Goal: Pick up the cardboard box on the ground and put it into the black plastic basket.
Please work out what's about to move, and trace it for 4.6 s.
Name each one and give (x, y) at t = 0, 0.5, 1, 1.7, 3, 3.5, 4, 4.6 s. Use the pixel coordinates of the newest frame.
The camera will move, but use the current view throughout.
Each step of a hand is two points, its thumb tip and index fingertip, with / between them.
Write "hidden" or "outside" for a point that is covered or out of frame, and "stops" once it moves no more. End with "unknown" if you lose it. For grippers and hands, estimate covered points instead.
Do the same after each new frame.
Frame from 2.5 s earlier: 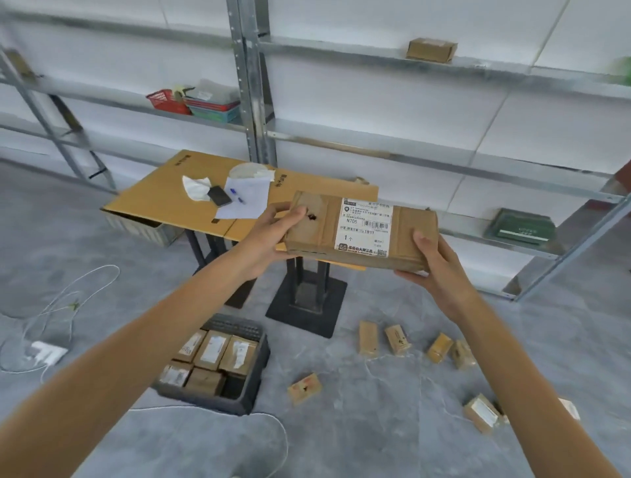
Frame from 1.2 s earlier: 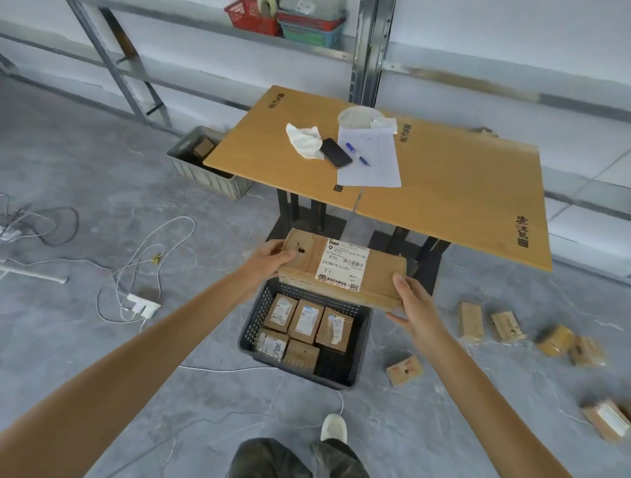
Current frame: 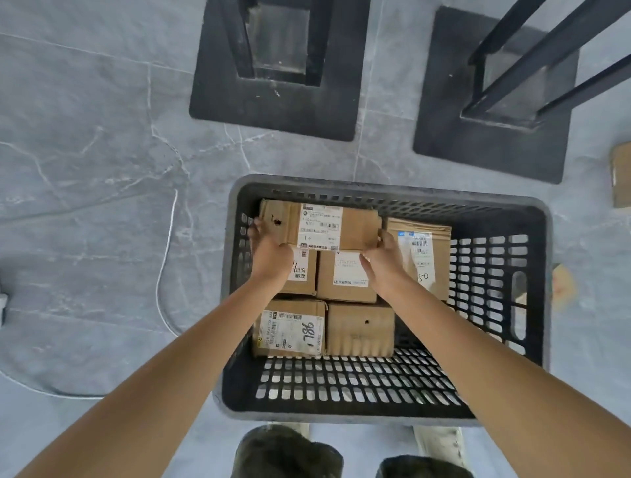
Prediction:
left hand: (281, 251)/(257, 216) (295, 248)/(290, 217) unknown
right hand: (364, 253)/(373, 231) (382, 255)/(404, 206) unknown

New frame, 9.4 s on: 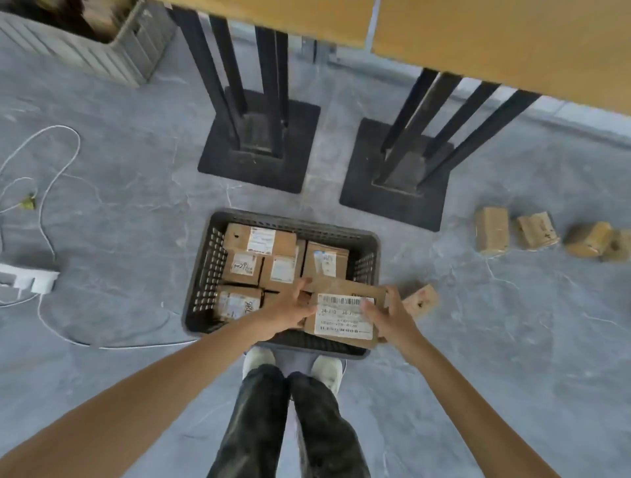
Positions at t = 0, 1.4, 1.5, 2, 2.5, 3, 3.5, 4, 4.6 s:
square cardboard box with barcode label: (344, 313) (328, 314) (329, 317) (329, 317) (329, 317) hidden hidden hidden hidden
left hand: (320, 309)/(317, 283) (315, 290)/(321, 282) (320, 279)/(326, 274) (351, 261)/(362, 241) unknown
right hand: (359, 297)/(372, 284) (343, 299)/(341, 293) (350, 295)/(348, 286) (430, 314)/(420, 297) unknown

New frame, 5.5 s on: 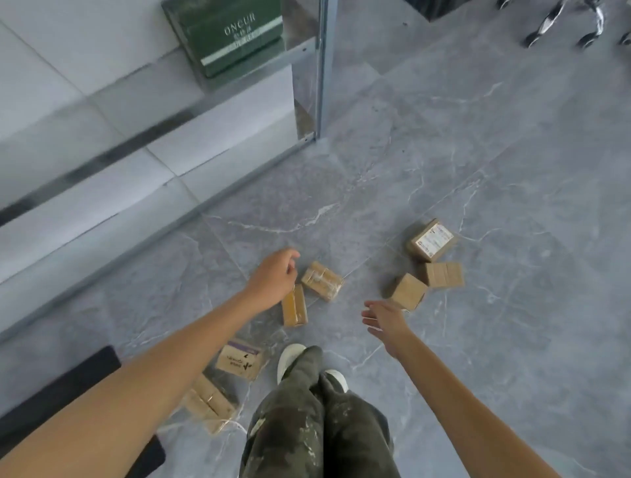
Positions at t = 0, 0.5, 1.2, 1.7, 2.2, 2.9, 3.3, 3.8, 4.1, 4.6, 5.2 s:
small cardboard box with black handwriting on label: (322, 281) (327, 283) outside hidden hidden hidden hidden hidden hidden hidden hidden
left hand: (292, 266)/(297, 256) (312, 280)/(312, 273) outside unknown
right hand: (369, 305)/(361, 307) (339, 283)/(336, 286) outside unknown

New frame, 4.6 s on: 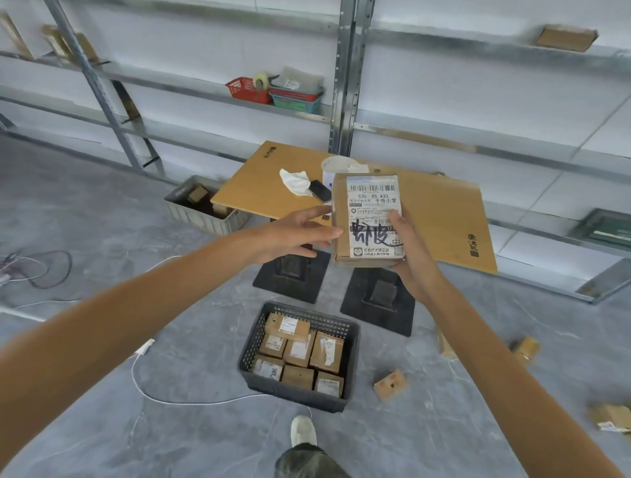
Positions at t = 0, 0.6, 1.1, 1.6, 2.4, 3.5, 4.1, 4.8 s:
small cardboard box with black handwriting on label: (368, 219) (295, 257) (271, 336) (269, 343) stops
left hand: (341, 235)/(339, 210) (288, 258)/(288, 251) (266, 329)/(268, 329) (259, 352)/(262, 332) (291, 261)/(294, 265) (533, 245)/(538, 250) (561, 274)/(564, 279) (569, 256)/(569, 259)
right hand: (386, 214)/(380, 202) (302, 255)/(305, 248) (274, 336)/(281, 334) (272, 349)/(277, 345) (314, 285)/(318, 282) outside outside (625, 319)/(614, 311)

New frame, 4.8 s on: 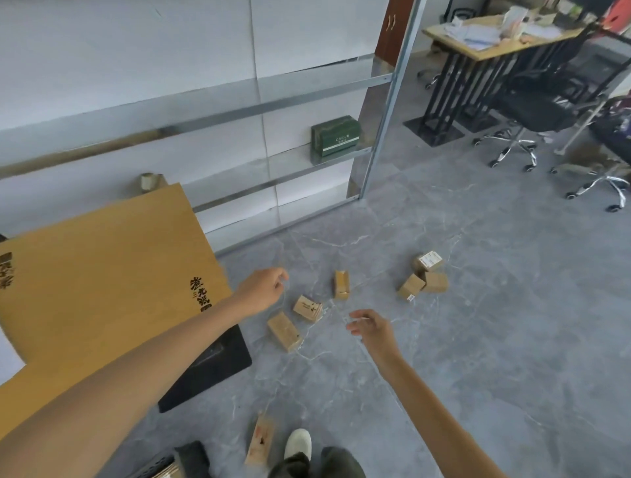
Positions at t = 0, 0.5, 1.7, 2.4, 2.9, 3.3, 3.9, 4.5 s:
rectangular taped cardboard box with wraparound label: (284, 331) (284, 331) (312, 286) (395, 97) (449, 121) (417, 167) outside hidden
left hand: (281, 280)/(286, 277) (284, 271)/(285, 270) (301, 269)/(298, 274) (364, 63)/(353, 71) (412, 107)/(386, 110) (357, 222)/(300, 152) unknown
right hand: (360, 326)/(349, 319) (336, 304)/(329, 309) (336, 277)/(330, 287) (468, 92)/(435, 110) (540, 129)/(546, 127) (552, 203)/(557, 150) unknown

